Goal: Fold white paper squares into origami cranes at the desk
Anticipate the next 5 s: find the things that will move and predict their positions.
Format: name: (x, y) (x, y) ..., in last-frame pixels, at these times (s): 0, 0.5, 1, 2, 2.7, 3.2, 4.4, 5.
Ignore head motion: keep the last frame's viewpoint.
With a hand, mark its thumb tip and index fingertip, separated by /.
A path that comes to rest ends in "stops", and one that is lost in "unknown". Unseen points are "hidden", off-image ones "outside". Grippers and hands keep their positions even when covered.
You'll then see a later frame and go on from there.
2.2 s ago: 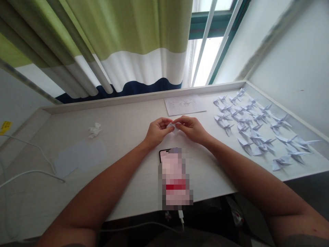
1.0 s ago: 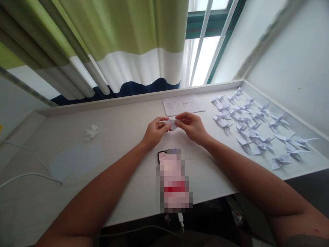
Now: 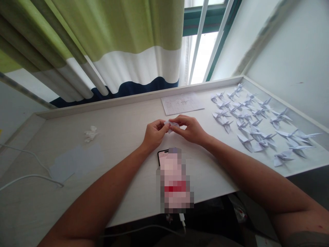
partly folded white origami paper: (170, 126) (174, 125) (171, 123) (172, 120) (170, 123) (169, 123) (172, 123) (172, 123)
right hand: (169, 127)/(168, 124) (174, 116)/(174, 120) (183, 115)/(181, 114) (172, 124)/(173, 127) (175, 121)/(175, 124) (171, 128)/(167, 118) (174, 123)/(172, 120) (174, 125)/(169, 121)

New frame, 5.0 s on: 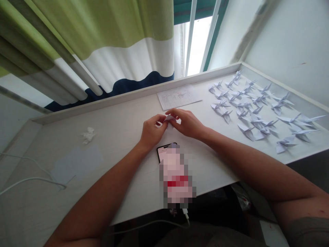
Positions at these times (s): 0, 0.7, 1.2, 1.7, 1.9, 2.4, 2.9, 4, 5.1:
partly folded white origami paper: (169, 119) (165, 123) (165, 125) (166, 127) (167, 126) (167, 127) (167, 128) (170, 128) (172, 130)
left hand: (168, 121)/(169, 120) (166, 124)/(166, 125) (167, 126)/(167, 124) (167, 126)/(166, 126) (165, 126)/(166, 125) (164, 125)/(165, 124) (160, 126)/(165, 126) (167, 126)/(165, 126) (171, 129)/(167, 131)
right hand: (171, 121)/(166, 117) (169, 123)/(167, 118) (169, 124)/(168, 125) (169, 122)/(169, 126) (171, 122)/(170, 126) (170, 124)/(168, 125) (171, 125)/(168, 127) (175, 126)/(170, 125) (172, 127)/(172, 127)

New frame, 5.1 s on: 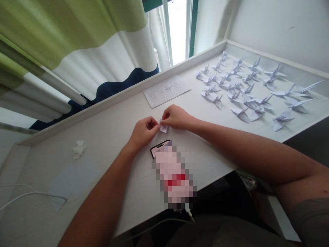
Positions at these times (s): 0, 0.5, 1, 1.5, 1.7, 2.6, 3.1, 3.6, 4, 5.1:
left hand: (161, 126)/(158, 129) (160, 124)/(157, 127) (162, 126)/(160, 127) (157, 124)/(160, 122) (159, 125)/(161, 122) (159, 127)/(160, 125) (157, 126)/(159, 126) (156, 126)/(159, 125) (157, 127)/(160, 128) (156, 128)/(159, 130)
right hand: (163, 124)/(163, 124) (163, 125)/(164, 124) (163, 124)/(164, 124) (162, 121)/(164, 123) (163, 122)/(162, 123) (161, 111)/(163, 115) (169, 128)/(169, 127) (172, 122)/(171, 120) (171, 122)/(172, 121) (166, 125)/(163, 122)

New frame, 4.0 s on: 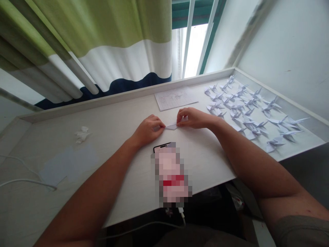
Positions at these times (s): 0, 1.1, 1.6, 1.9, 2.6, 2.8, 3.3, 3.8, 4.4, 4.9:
partly folded white origami paper: (172, 127) (172, 126) (169, 118) (166, 120) (165, 124) (166, 126) stops
left hand: (163, 128)/(165, 130) (163, 129)/(165, 131) (168, 120)/(166, 121) (171, 119)/(165, 124) (175, 123)/(173, 127) (175, 124)/(173, 129) stops
right hand: (177, 126)/(178, 126) (172, 128)/(169, 125) (166, 123)/(172, 116) (164, 126)/(170, 120) (167, 120)/(169, 120) (167, 119)/(170, 120) (168, 124)/(169, 124) (168, 122)/(170, 123) (167, 124)/(171, 124) (171, 115)/(173, 118)

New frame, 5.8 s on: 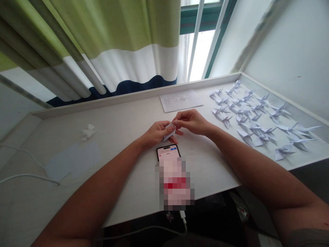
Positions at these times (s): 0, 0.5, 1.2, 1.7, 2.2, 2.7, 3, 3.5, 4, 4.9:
partly folded white origami paper: (170, 130) (170, 130) (171, 131) (173, 128) (173, 127) (173, 126) (174, 126) (175, 122) (176, 121) (175, 116)
left hand: (179, 126)/(179, 130) (177, 127)/(178, 130) (180, 129)/(179, 131) (176, 120)/(182, 127) (181, 130)/(182, 130) (182, 129)/(182, 131) (178, 124)/(181, 130) (173, 118)/(180, 128) (171, 120)/(178, 127) (175, 127)/(180, 131)
right hand: (173, 123)/(176, 126) (179, 117)/(178, 120) (177, 122)/(180, 126) (174, 119)/(178, 123) (172, 121)/(176, 125) (171, 122)/(175, 126) (172, 121)/(175, 124) (174, 116)/(178, 120) stops

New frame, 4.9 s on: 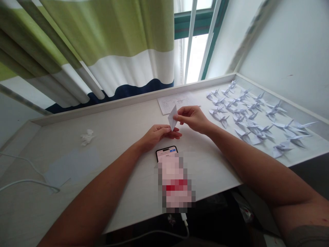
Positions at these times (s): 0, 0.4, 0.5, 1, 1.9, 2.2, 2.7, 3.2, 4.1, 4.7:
left hand: (173, 129)/(179, 132) (174, 127)/(178, 133) (175, 127)/(178, 132) (176, 125)/(179, 130) (174, 126)/(178, 129) (176, 127)/(178, 131) (176, 129)/(173, 135) (178, 125)/(177, 133) (171, 122)/(174, 129) (176, 124)/(174, 125)
right hand: (171, 118)/(176, 119) (171, 120)/(174, 121) (170, 120)/(175, 119) (168, 125)/(176, 128) (168, 125)/(175, 127) (168, 126)/(174, 125) (171, 122)/(169, 114) (169, 120)/(173, 119) (170, 118)/(175, 118) (173, 116)/(178, 115)

